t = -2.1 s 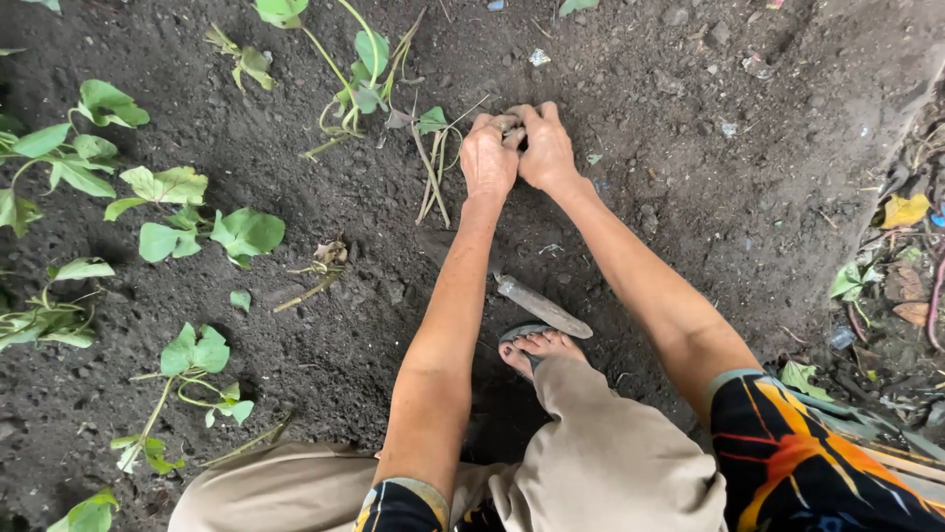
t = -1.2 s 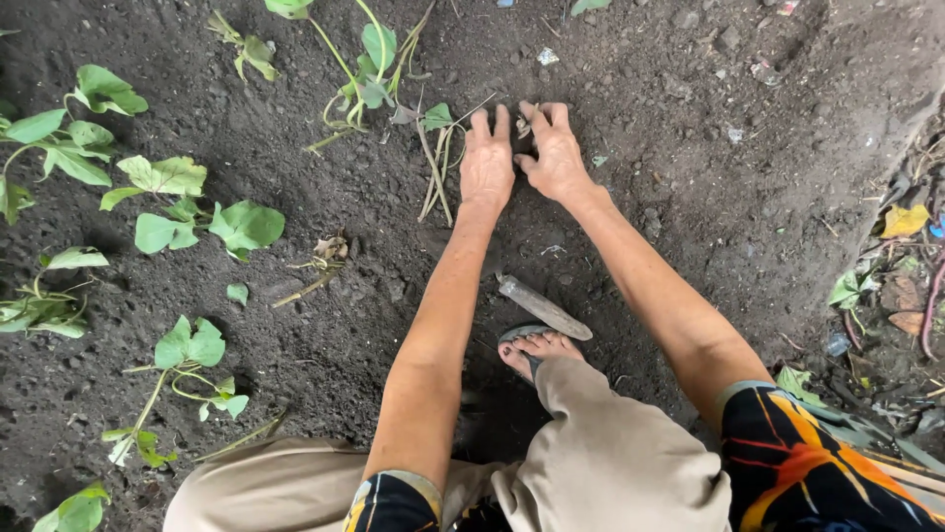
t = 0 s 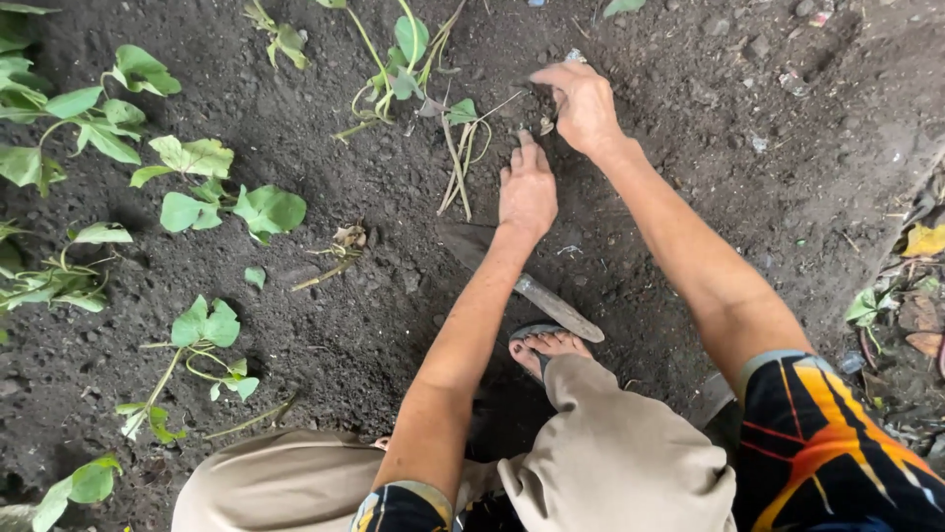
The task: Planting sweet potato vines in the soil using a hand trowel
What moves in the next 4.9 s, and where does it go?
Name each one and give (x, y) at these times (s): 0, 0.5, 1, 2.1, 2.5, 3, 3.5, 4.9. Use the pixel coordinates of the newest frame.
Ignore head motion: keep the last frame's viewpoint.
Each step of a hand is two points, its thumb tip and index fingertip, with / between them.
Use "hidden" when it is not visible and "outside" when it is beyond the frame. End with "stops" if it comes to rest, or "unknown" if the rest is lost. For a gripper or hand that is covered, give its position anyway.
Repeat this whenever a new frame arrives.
bunch of sweet potato vine cuttings: (459, 152) (459, 152) (461, 137) (441, 123) (434, 123) (439, 133) (388, 169) (285, 187)
left hand: (539, 184)/(531, 141) (526, 191)/(543, 153) (469, 194)/(450, 181) (456, 185)/(453, 167) (442, 193)/(445, 179) (467, 193)/(451, 180) (412, 228)/(412, 218) (283, 245)/(293, 251)
right hand: (567, 94)/(533, 80) (584, 123)/(570, 99) (494, 186)/(486, 165) (461, 206)/(461, 195) (459, 215)/(453, 212) (453, 216)/(446, 209) (434, 233)/(415, 224) (351, 258)/(362, 284)

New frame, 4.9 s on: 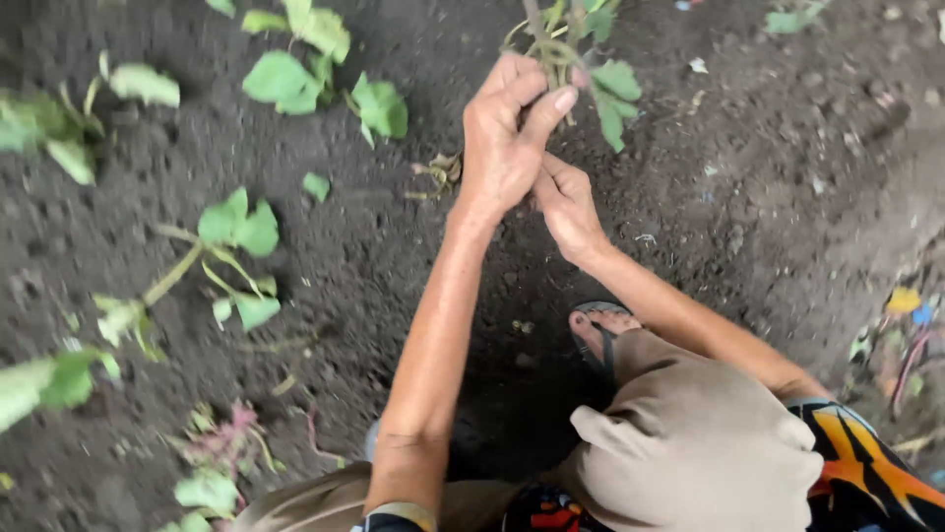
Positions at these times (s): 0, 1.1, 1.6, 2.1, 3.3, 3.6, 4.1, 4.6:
bunch of sweet potato vine cuttings: (555, 47) hidden hidden hidden (652, 205) (640, 200) (615, 176) (608, 174)
hand trowel with wooden handle: (602, 260) (602, 260) (602, 260) (607, 248) (584, 333) (597, 312) (656, 281) (645, 298)
right hand: (530, 160)/(526, 192) (370, 308)/(380, 280) (382, 345)/(390, 302) (629, 314)/(661, 284) (571, 396)/(599, 353) (592, 373)/(619, 327) (679, 346)/(676, 306) (673, 362)/(666, 313)

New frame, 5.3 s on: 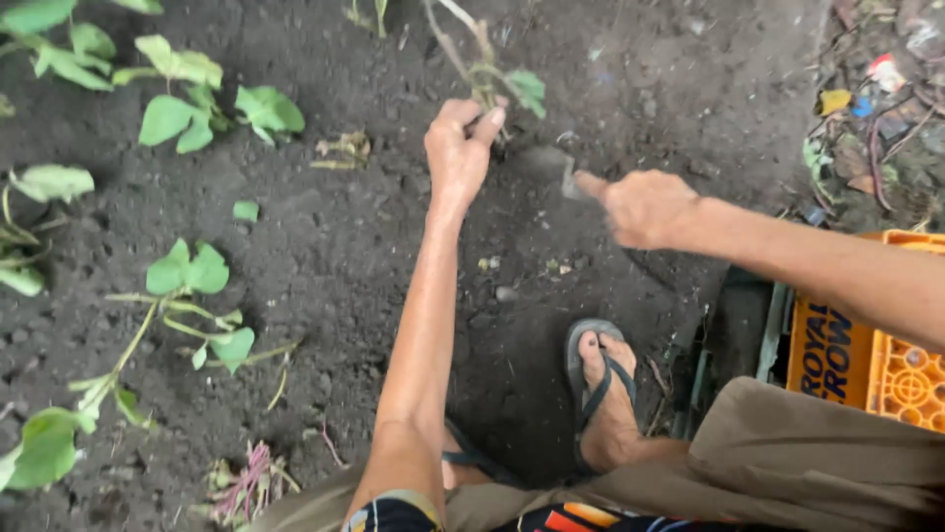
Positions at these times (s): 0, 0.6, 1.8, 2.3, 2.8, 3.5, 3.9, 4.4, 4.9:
bunch of sweet potato vine cuttings: (481, 68) (479, 86) (482, 67) (496, 81) (513, 79) (485, 90) (486, 87) (459, 84) (458, 78)
hand trowel with wooden handle: (574, 183) (589, 145) (619, 200) (596, 209) (549, 228) (557, 223) (546, 213) (582, 288) (620, 244)
left hand: (498, 118)/(485, 123) (497, 123)/(487, 135) (499, 111)/(504, 100) (510, 119)/(513, 109) (525, 120)/(528, 108) (505, 128)/(508, 120) (505, 122)/(508, 115) (484, 119)/(489, 108) (483, 114)/(486, 101)
right hand: (612, 221)/(580, 175) (622, 165)/(626, 148) (664, 234)/(638, 182) (667, 270)/(606, 206) (560, 281)/(561, 226) (593, 284)/(563, 235) (552, 263)/(561, 209) (612, 340)/(605, 284) (640, 308)/(646, 246)

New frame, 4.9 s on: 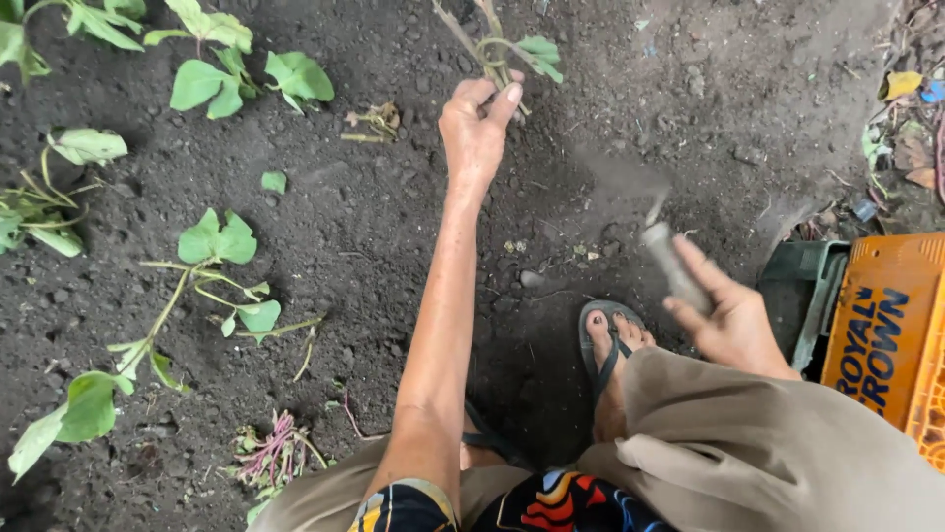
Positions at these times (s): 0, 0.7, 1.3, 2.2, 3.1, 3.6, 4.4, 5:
bunch of sweet potato vine cuttings: (493, 50) (522, 52) (504, 41) (484, 39) (509, 53) (527, 50) (513, 59) (525, 78)
hand trowel with wooden handle: (656, 233) (569, 219) (624, 176) (593, 189) (599, 187) (589, 182) (601, 196) (579, 212)
left hand: (518, 89)/(522, 76) (543, 92)/(542, 83) (529, 86)/(522, 88) (517, 90)/(508, 88) (533, 95)/(536, 81) (544, 96)/(546, 83) (532, 93)/(532, 97) (541, 110)/(536, 111)
right hand: (671, 299)/(682, 235) (574, 275)/(577, 222) (624, 226)/(639, 182) (611, 238)/(599, 184) (618, 221)/(599, 170) (619, 218)/(587, 167) (637, 233)/(596, 176) (613, 261)/(587, 204)

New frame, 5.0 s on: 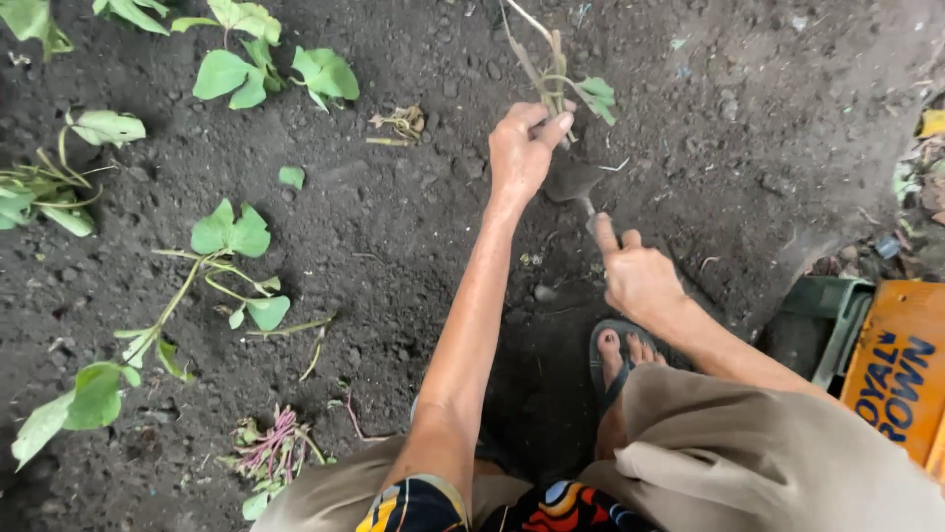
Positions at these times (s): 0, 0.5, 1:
bunch of sweet potato vine cuttings: (552, 80) (555, 81) (546, 126)
hand trowel with wooden handle: (594, 220) (599, 211) (659, 187)
left hand: (566, 115)/(561, 115) (572, 118)/(572, 105) (556, 149)/(529, 158)
right hand: (623, 273)/(603, 213) (601, 252)/(615, 206) (679, 221)/(666, 184)

